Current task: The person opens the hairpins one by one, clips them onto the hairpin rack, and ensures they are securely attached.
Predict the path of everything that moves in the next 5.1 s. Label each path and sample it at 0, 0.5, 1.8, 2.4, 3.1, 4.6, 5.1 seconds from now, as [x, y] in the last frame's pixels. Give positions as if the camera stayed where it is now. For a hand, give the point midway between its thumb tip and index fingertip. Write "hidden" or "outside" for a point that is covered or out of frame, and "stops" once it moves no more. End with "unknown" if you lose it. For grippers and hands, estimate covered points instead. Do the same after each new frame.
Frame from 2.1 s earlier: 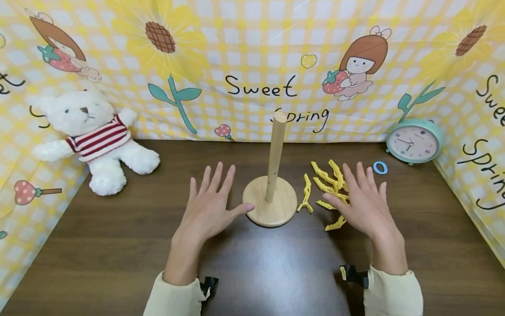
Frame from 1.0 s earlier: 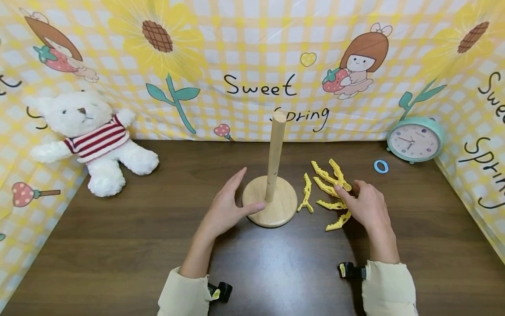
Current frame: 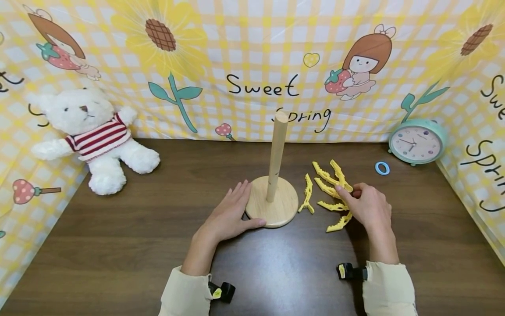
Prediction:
yellow hair clip: [340, 174] [340, 174] [306, 169] [295, 176] [282, 180] [276, 182] [276, 182]
right hand: [336, 187] [337, 186] [318, 180] [305, 180] [289, 183] stops

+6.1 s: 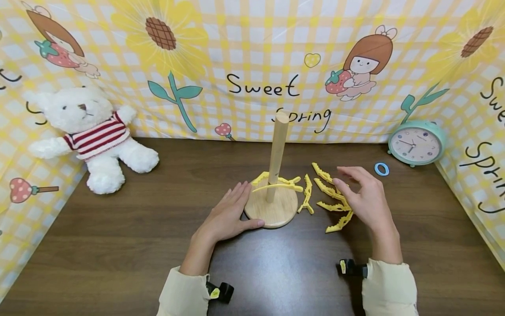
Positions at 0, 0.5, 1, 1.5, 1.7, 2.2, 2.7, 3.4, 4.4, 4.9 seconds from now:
yellow hair clip: [324, 176] [324, 176] [326, 176] [327, 177] [327, 177] [324, 168] [317, 168] [305, 170] [285, 175] [277, 177]
right hand: [326, 175] [334, 176] [332, 181] [334, 184] [335, 182] [334, 173] [329, 168] [317, 168] [298, 173] [291, 177]

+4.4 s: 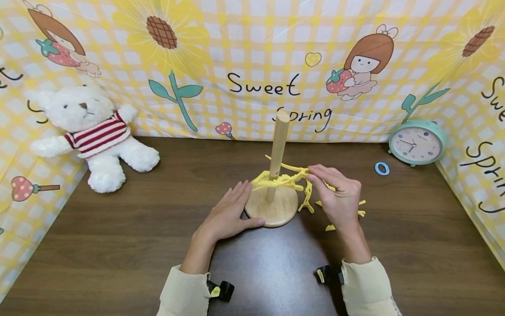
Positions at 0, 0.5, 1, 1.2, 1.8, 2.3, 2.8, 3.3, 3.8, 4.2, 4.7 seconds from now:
yellow hair clip: [320, 203] [320, 203] [320, 203] [320, 203] [320, 203] [320, 203] [320, 203] [320, 203] [341, 206] [343, 208] [346, 200]
right hand: [298, 173] [291, 177] [290, 178] [290, 178] [288, 177] [293, 176] [318, 174] [339, 181] [346, 198] [345, 205] [350, 197]

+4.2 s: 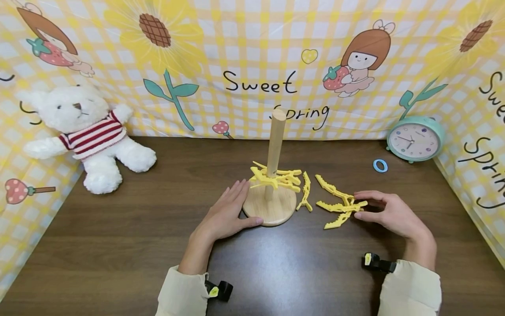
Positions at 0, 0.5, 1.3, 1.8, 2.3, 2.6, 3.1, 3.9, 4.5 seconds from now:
yellow hair clip: [340, 207] [344, 199] [330, 183] [320, 193] [321, 186] [320, 175] [320, 162] [310, 166] [286, 172]
right hand: [343, 203] [348, 195] [336, 184] [329, 186] [332, 182] [334, 173] [331, 167] [320, 168] [291, 175]

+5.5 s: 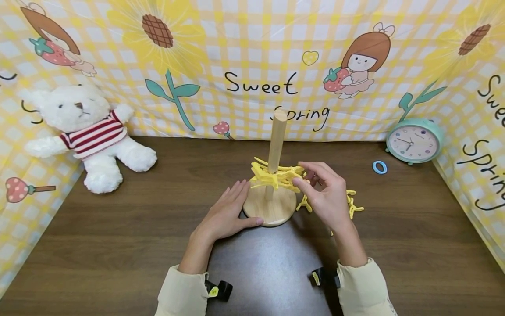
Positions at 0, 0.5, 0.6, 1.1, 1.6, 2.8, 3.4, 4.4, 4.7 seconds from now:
yellow hair clip: [350, 192] [350, 192] [350, 192] [350, 192] [350, 192] [333, 186] [332, 184] [325, 162] [322, 158]
right hand: [286, 173] [286, 171] [286, 171] [298, 170] [322, 167] [336, 191] [337, 190] [334, 163] [332, 159]

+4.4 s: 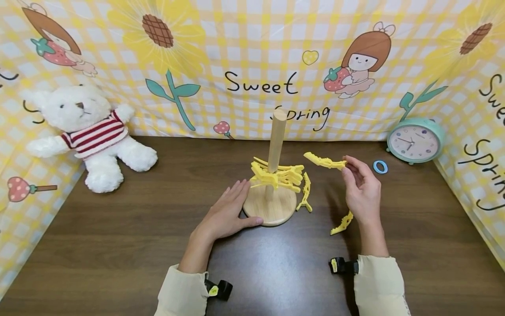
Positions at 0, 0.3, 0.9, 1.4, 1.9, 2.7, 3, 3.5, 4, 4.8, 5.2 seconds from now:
yellow hair clip: [325, 162] [322, 158] [302, 164] [291, 165] [276, 168] stops
right hand: [335, 163] [332, 159] [316, 164] [303, 169] [290, 172] [289, 167] [291, 166] [313, 170] [338, 177] [340, 205] [346, 209]

